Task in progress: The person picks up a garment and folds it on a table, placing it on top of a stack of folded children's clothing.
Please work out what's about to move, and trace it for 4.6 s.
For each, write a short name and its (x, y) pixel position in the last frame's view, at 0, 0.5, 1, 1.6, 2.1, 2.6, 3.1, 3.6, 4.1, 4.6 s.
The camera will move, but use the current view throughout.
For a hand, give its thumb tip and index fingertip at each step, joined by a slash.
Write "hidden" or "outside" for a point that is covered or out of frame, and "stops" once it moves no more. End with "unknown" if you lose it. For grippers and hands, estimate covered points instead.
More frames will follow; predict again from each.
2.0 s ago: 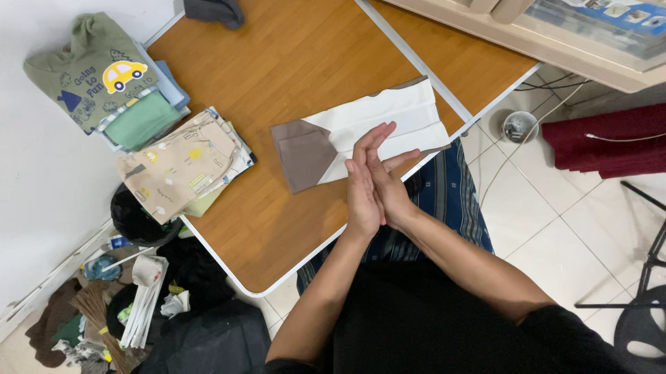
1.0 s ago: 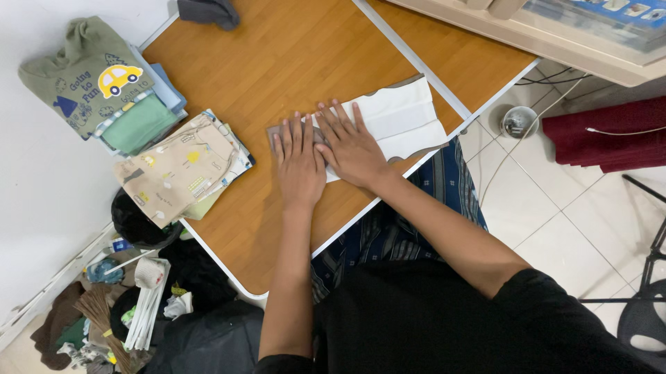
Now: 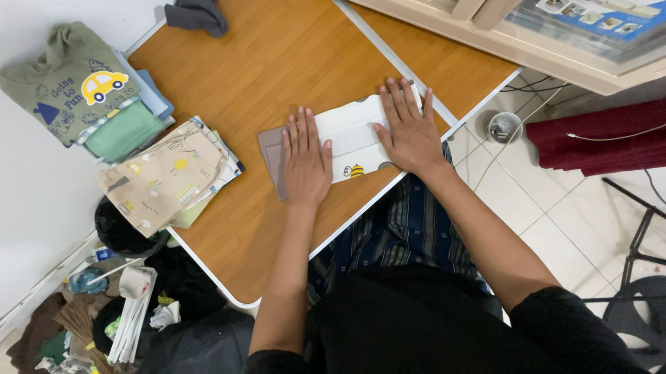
white and brown bear-print child's shirt: (348, 139) (347, 141) (347, 139) (347, 140) (350, 139) (349, 142) (354, 137) (326, 123) (330, 126) (338, 144)
left hand: (327, 141)/(307, 112) (302, 152)/(290, 122) (302, 152)/(295, 122) (301, 152)/(294, 121) (318, 146)/(308, 118) (302, 156)/(295, 128) (311, 176)/(308, 160) (295, 125)/(282, 100) (375, 214)/(354, 175) (350, 225)/(351, 199)
right hand: (375, 126)/(385, 88) (342, 133)/(352, 95) (317, 150)/(321, 109) (367, 126)/(376, 90) (326, 146)/(323, 112) (392, 127)/(395, 93) (400, 124)/(400, 100) (382, 167)/(378, 146) (370, 211)/(368, 156) (400, 199)/(381, 181)

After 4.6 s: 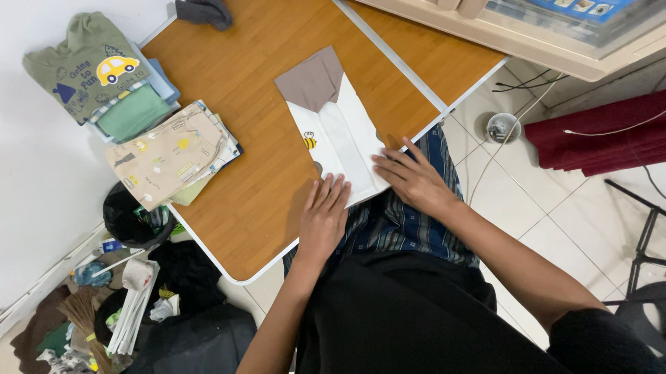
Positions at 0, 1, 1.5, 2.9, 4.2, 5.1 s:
white and brown bear-print child's shirt: (333, 127) (339, 140) (339, 138) (347, 131) (349, 121) (351, 117)
left hand: (345, 207)/(346, 182) (311, 122)/(309, 119) (309, 136)/(310, 125) (311, 165)/(326, 173) (297, 122)/(293, 109) (337, 152)/(340, 125)
right hand: (393, 183)/(375, 165) (352, 114)/(351, 95) (358, 115)/(354, 108) (323, 138)/(307, 113) (335, 117)/(332, 85) (351, 112)/(358, 78)

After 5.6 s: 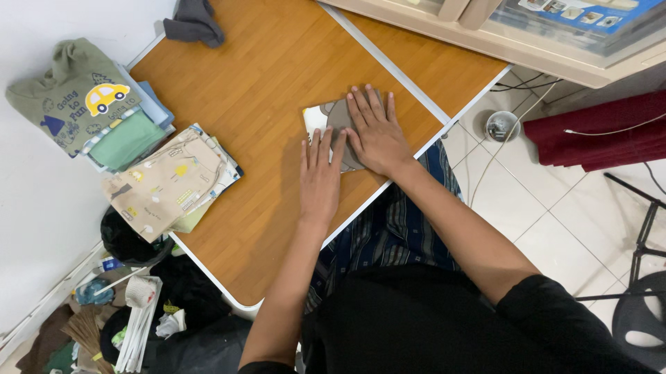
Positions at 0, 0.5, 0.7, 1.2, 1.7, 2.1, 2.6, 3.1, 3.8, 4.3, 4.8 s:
left hand: (330, 167)/(340, 131) (322, 181)/(321, 146) (341, 152)/(338, 126) (344, 138)/(334, 109) (328, 146)/(314, 118) (328, 150)/(315, 119) (342, 135)/(322, 108) (343, 144)/(333, 114) (330, 146)/(320, 119) (333, 144)/(322, 115) (346, 143)/(337, 113)
right hand: (347, 129)/(352, 93) (347, 129)/(352, 93) (346, 133)/(351, 96) (349, 139)/(350, 104) (327, 143)/(325, 107) (332, 146)/(330, 111) (354, 141)/(350, 106) (355, 141)/(350, 107) (319, 147)/(318, 112) (350, 141)/(347, 107) (351, 142)/(347, 108)

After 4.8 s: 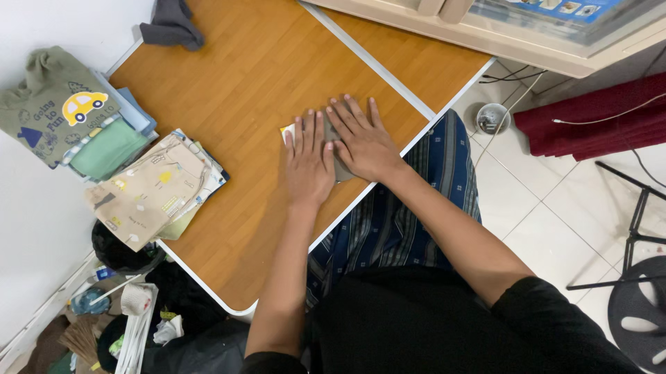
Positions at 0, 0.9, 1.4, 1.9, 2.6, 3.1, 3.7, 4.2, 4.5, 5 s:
white and brown bear-print child's shirt: (331, 144) (328, 146) (329, 147) (330, 145) (329, 141) (332, 140) (341, 142) (340, 139) (344, 141) (345, 147)
left hand: (331, 143)/(319, 113) (313, 149)/(303, 118) (313, 149)/(305, 118) (315, 149)/(303, 121) (312, 148)/(303, 115) (315, 147)/(318, 127) (337, 147)/(329, 118) (329, 148)/(318, 116) (327, 144)/(311, 114) (338, 155)/(326, 124)
right hand: (335, 142)/(330, 107) (335, 143)/(329, 108) (336, 142)/(330, 107) (307, 151)/(304, 116) (343, 148)/(339, 116) (349, 181)/(342, 163) (346, 137)/(344, 104) (355, 142)/(350, 107) (356, 138)/(352, 106) (357, 149)/(352, 115)

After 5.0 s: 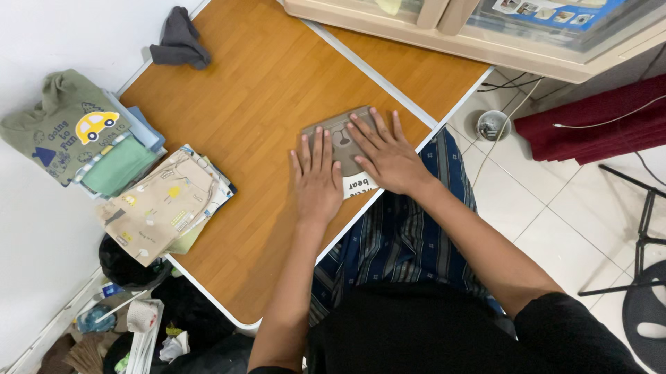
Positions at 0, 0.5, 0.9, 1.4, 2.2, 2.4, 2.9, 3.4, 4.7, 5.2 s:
white and brown bear-print child's shirt: (344, 156) (343, 147) (340, 156) (339, 164) (344, 174) (340, 174) (319, 103) (331, 152) (328, 154) (335, 158)
left hand: (338, 164)/(325, 134) (325, 168)/(322, 142) (316, 196)/(312, 169) (310, 140)/(314, 120) (310, 159)/(306, 144) (308, 157)/(304, 154) (287, 134)/(289, 117) (306, 212)/(314, 188) (321, 160)/(310, 129) (346, 171)/(317, 134)
right hand: (356, 158)/(350, 124) (375, 177)/(368, 162) (372, 160)/(362, 145) (364, 144)/(370, 120) (362, 143)/(366, 134) (360, 141)/(364, 136) (365, 118)/(363, 109) (377, 184)/(368, 177) (322, 158)/(319, 124) (358, 156)/(363, 125)

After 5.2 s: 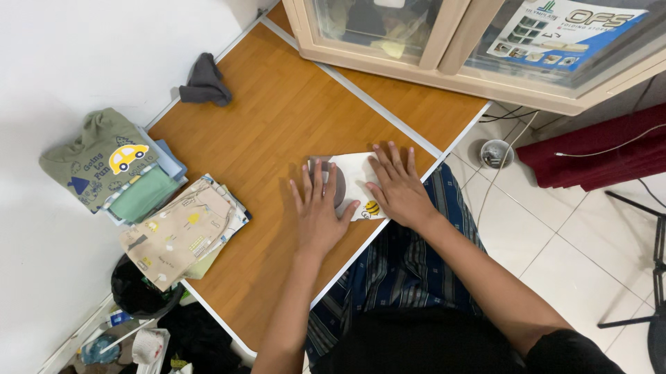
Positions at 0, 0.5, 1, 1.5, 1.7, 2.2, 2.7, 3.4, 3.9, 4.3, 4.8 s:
white and brown bear-print child's shirt: (347, 187) (332, 192) (332, 192) (332, 191) (331, 190) (332, 195) (334, 200) (332, 197) stops
left hand: (357, 199)/(330, 164) (314, 197)/(299, 171) (334, 193)/(318, 169) (320, 202)/(303, 177) (335, 197)/(321, 170) (331, 225)/(306, 192) (323, 211)/(308, 185) (324, 204)/(310, 177) (353, 186)/(338, 158) (321, 199)/(310, 172) (320, 199)/(309, 173)
right hand: (368, 185)/(373, 156) (364, 220)/(363, 203) (335, 199)/(328, 166) (353, 194)/(350, 161) (336, 200)/(330, 169) (358, 211)/(358, 185) (332, 221)/(323, 200) (341, 195)/(335, 162) (345, 195)/(339, 161) (342, 194)/(338, 162) (321, 198)/(314, 167)

